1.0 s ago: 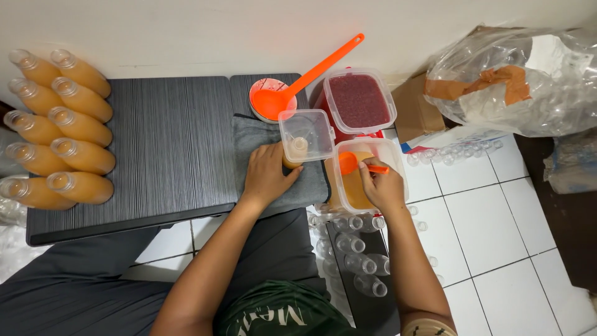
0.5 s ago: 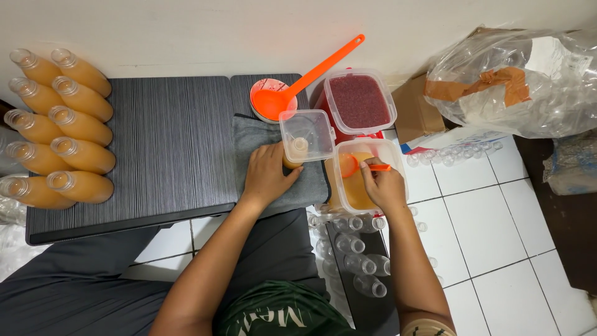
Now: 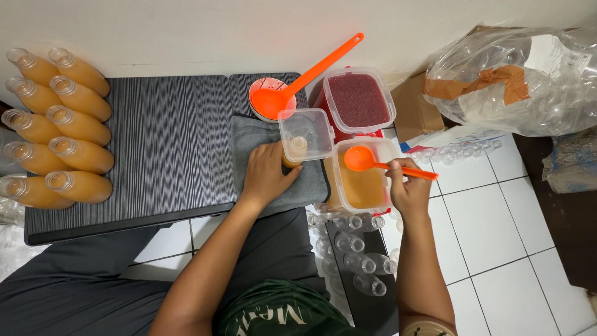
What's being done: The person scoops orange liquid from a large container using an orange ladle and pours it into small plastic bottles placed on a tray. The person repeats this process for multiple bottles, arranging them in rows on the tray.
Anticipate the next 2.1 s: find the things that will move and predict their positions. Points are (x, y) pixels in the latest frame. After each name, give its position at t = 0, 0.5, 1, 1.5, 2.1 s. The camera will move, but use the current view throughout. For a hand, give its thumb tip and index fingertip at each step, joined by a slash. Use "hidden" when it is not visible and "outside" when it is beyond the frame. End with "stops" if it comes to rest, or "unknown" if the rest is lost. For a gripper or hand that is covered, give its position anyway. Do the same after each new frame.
orange plastic ladle: (382, 165) (395, 158) (344, 150) (336, 153) (351, 157)
right hand: (394, 161)/(388, 166) (421, 167)/(404, 165) (358, 171)/(352, 162) (348, 177)/(343, 166) (358, 192)/(354, 177)

